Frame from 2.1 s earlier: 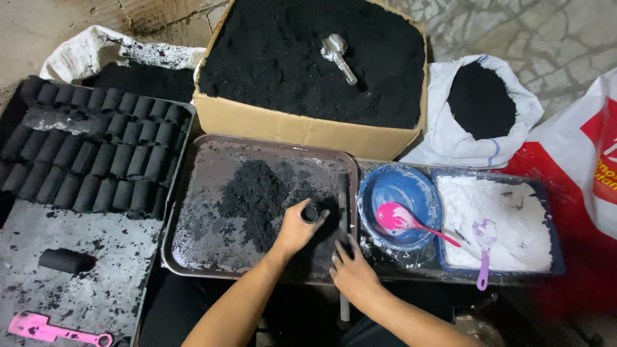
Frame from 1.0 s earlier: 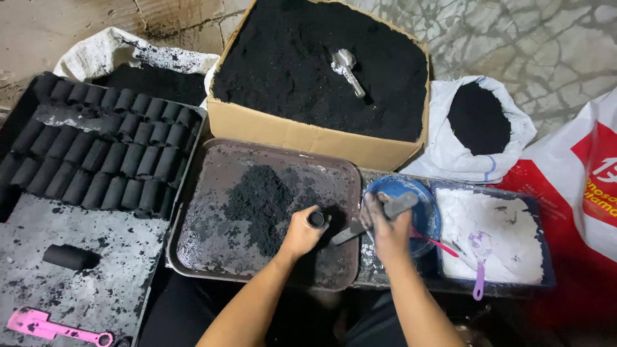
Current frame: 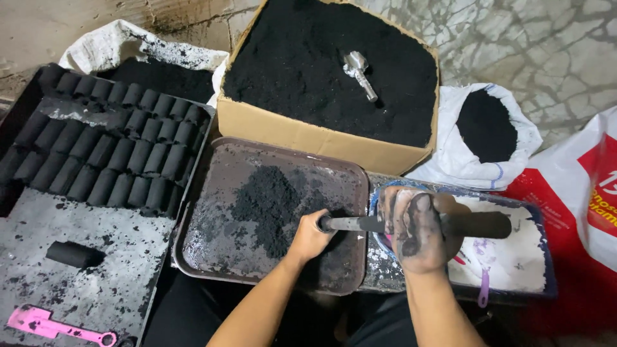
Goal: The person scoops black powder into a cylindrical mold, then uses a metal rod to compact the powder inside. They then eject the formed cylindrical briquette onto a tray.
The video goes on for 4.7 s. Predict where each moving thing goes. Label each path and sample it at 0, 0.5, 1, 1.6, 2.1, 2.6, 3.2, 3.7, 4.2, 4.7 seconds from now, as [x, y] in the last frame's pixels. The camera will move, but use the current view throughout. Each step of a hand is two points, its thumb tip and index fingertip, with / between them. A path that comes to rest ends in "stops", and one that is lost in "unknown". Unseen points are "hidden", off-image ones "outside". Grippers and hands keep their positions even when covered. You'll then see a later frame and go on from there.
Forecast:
long dark metal rod: [415, 225] [398, 203] [381, 194] [368, 188] [385, 200] [381, 211] [390, 208] [408, 237] [406, 227] [398, 198]
right hand: [412, 200]/[397, 232] [393, 181]/[389, 184] [366, 167]/[374, 169] [328, 188]/[329, 190] [331, 183]/[330, 219] [333, 191]/[330, 224] [338, 194]/[333, 207] [353, 197]/[347, 224] [350, 191]/[338, 220] [344, 190]/[340, 203]

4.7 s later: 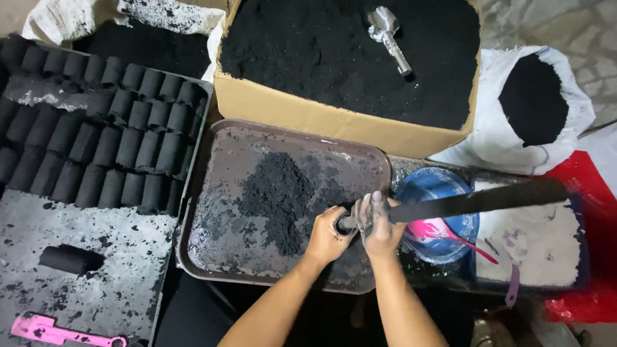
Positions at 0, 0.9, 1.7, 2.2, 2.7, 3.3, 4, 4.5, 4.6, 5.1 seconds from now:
long dark metal rod: [439, 207] [442, 217] [459, 247] [428, 235] [449, 264] [418, 231] [436, 251] [455, 296] [443, 279] [420, 241]
left hand: [352, 223]/[345, 228] [357, 226]/[353, 228] [358, 235]/[354, 232] [354, 230]/[352, 230] [358, 236]/[354, 235] [356, 237]/[351, 234] [360, 231]/[347, 235] [353, 230]/[350, 232] stops
right hand: [372, 197]/[368, 214] [389, 193]/[402, 184] [591, 216]/[500, 251] [520, 226]/[440, 249] [579, 238]/[464, 270] [494, 202]/[454, 230] [527, 233]/[457, 258] outside/[526, 298] [577, 333]/[463, 288] [506, 218]/[433, 245]

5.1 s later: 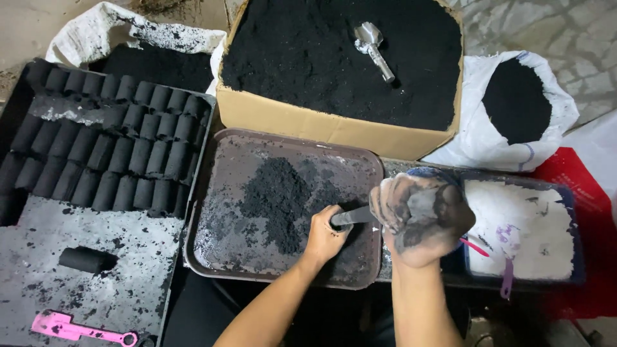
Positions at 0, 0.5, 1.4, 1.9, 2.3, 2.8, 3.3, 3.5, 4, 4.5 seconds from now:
long dark metal rod: [384, 211] [388, 213] [412, 253] [392, 198] [387, 192] [388, 218] [388, 203] [391, 201] [402, 197] [401, 219]
left hand: [348, 222]/[345, 222] [349, 223]/[347, 219] [345, 224]/[346, 225] [350, 221]/[344, 220] [349, 217]/[345, 219] [350, 226]/[345, 225] [345, 241]/[338, 233] [350, 241]/[343, 235] [350, 230]/[345, 225] [348, 226]/[346, 223]
right hand: [448, 187]/[394, 214] [453, 180]/[399, 218] [503, 281]/[433, 260] [464, 155]/[413, 195] [468, 175]/[406, 195] [450, 187]/[396, 220] [461, 142]/[422, 195] [459, 152]/[419, 205] [484, 198]/[419, 206] [484, 195]/[423, 223]

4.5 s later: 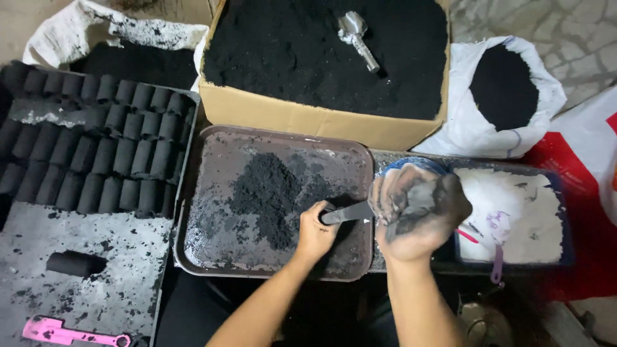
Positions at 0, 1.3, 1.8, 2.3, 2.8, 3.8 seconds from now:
long dark metal rod: [378, 208] [381, 210] [403, 233] [390, 212] [386, 193] [386, 235]
right hand: [457, 180]/[400, 211] [452, 213]/[411, 225] [517, 233]/[437, 247] [479, 200]/[414, 221] [472, 185]/[418, 204] [471, 246]/[411, 246]

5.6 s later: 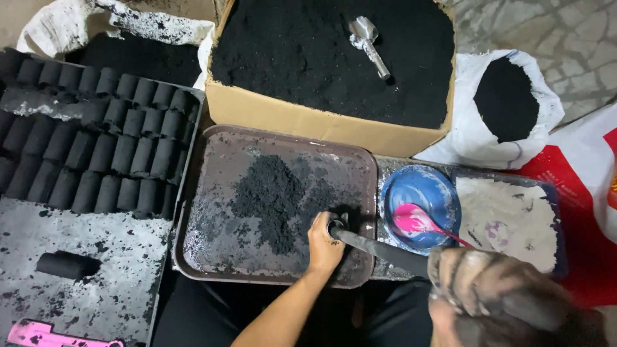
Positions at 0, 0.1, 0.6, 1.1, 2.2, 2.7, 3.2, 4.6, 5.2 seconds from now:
long dark metal rod: [424, 265] [423, 259] [407, 241] hidden [403, 245] [398, 237] [410, 263] [421, 252] [413, 257]
cylindrical metal mold: [335, 229] [335, 230] [335, 232] [334, 228] [337, 242] [334, 242] [338, 232] [339, 237] [338, 243]
left hand: [335, 230]/[334, 230] [332, 237]/[334, 231] [332, 234]/[331, 234] [335, 228]/[336, 227] [345, 250]/[344, 249] [341, 247]/[341, 228] [337, 241]/[346, 230] [357, 242]/[350, 244] [344, 245]/[339, 245]
right hand: outside [574, 286]/[501, 309] [498, 257]/[446, 262] unknown

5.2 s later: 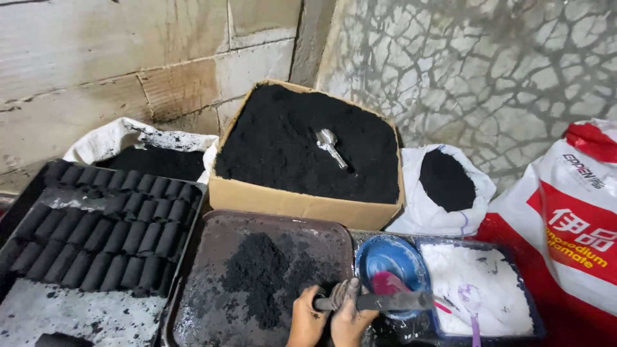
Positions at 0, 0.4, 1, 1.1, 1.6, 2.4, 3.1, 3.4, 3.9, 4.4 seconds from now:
long dark metal rod: [376, 303] [360, 267] [376, 280] [376, 294] [376, 293] [372, 279] [403, 319] [379, 307] [376, 272] [377, 314]
right hand: [354, 281]/[347, 298] [335, 258]/[341, 282] [348, 267]/[350, 280] [350, 273]/[352, 285] [353, 275]/[359, 282] [343, 264]/[343, 287] [365, 299]/[360, 294] [352, 283]/[347, 305] [338, 267]/[345, 284] [345, 284]/[345, 306]

